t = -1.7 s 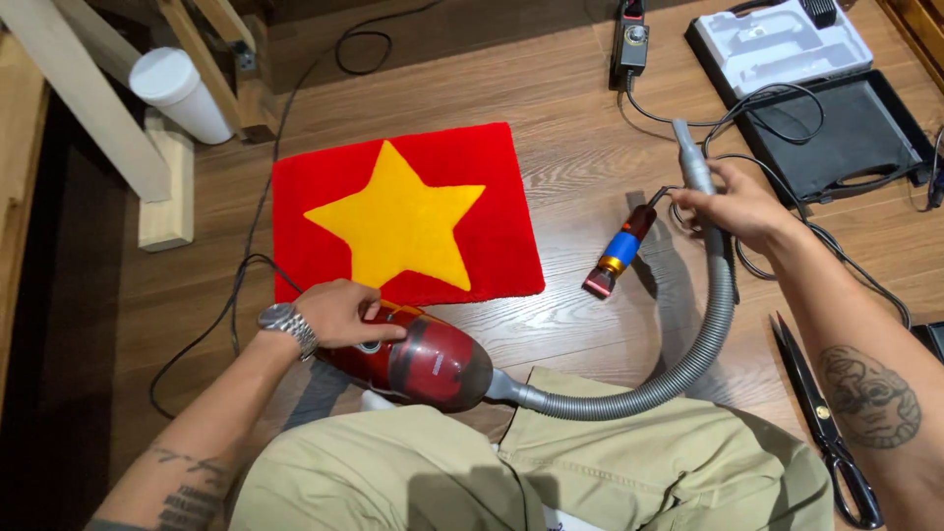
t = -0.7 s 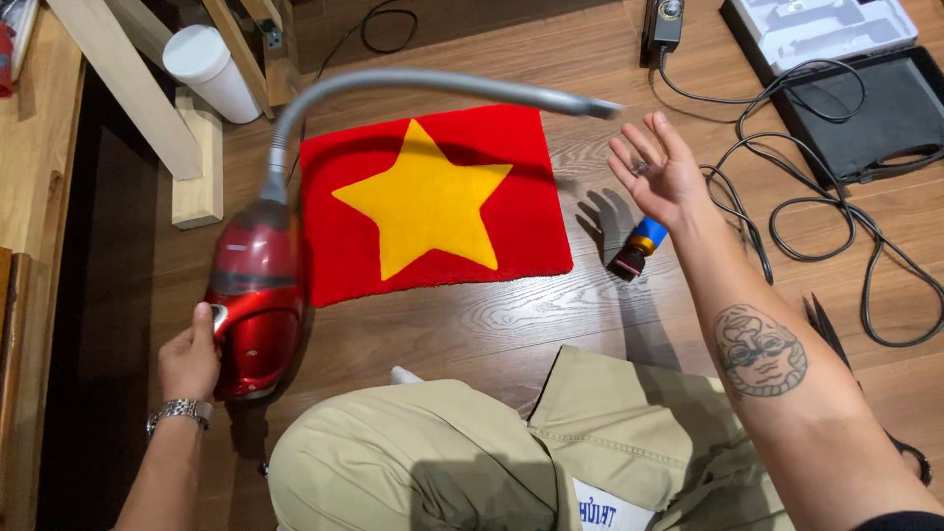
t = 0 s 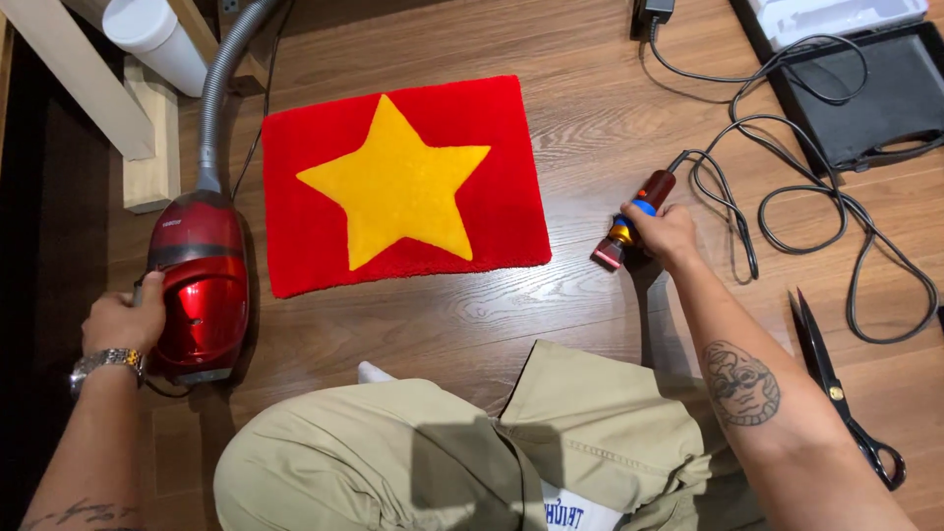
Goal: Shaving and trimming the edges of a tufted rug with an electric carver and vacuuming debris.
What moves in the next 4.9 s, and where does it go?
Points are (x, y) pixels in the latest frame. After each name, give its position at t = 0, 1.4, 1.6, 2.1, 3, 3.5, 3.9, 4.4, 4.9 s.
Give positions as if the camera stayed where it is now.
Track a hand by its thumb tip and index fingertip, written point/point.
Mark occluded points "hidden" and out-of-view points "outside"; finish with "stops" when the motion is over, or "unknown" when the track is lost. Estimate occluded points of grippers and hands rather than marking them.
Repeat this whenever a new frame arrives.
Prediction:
red handheld vacuum cleaner with grey hose: (198, 288) (206, 249) stops
red and blue electric carver: (636, 217) (638, 154) (638, 148) (635, 143) (639, 154) (634, 155) (626, 152) (620, 144) (618, 148)
red tufted rug with yellow star: (401, 187) (420, 181) (423, 178) (422, 179) (424, 179) (431, 173) (430, 170) stops
left hand: (156, 278)/(134, 310) (548, 179)/(547, 154) (547, 166)/(547, 150) (558, 177)/(552, 154) (541, 243)/(559, 216) (541, 235)/(547, 212) (519, 222)/(518, 197) stops
right hand: (627, 207)/(649, 226) (653, 118)/(648, 147) (656, 116)/(647, 144) (658, 114)/(645, 143) (663, 123)/(649, 153) (656, 126)/(640, 155) (652, 120)/(632, 151) (638, 114)/(624, 145) (621, 126)/(625, 147)

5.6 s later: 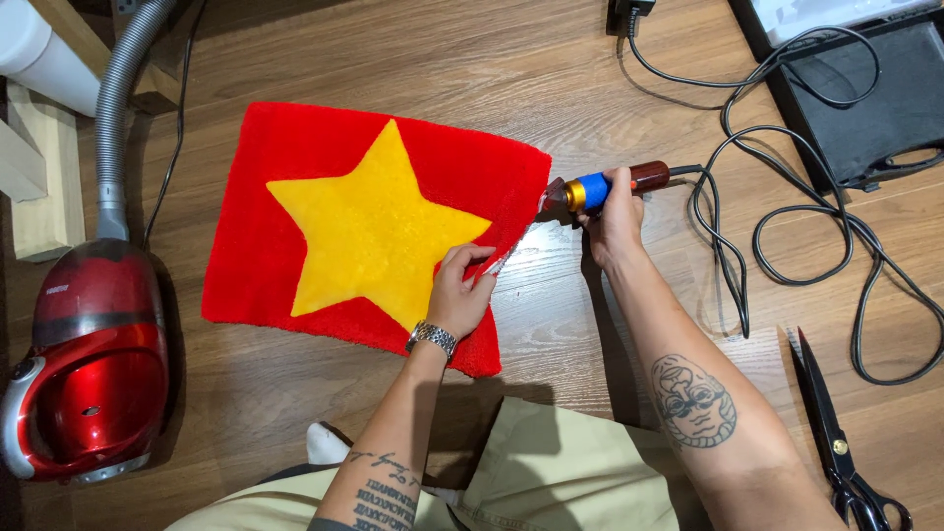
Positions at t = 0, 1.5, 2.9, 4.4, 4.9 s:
red and blue electric carver: (603, 189) (595, 197) (586, 210) (588, 221) (591, 225)
right hand: (606, 163)/(611, 182) (600, 172)/(603, 188) (587, 186)/(593, 203) (589, 199)/(601, 214) (593, 204)/(604, 219)

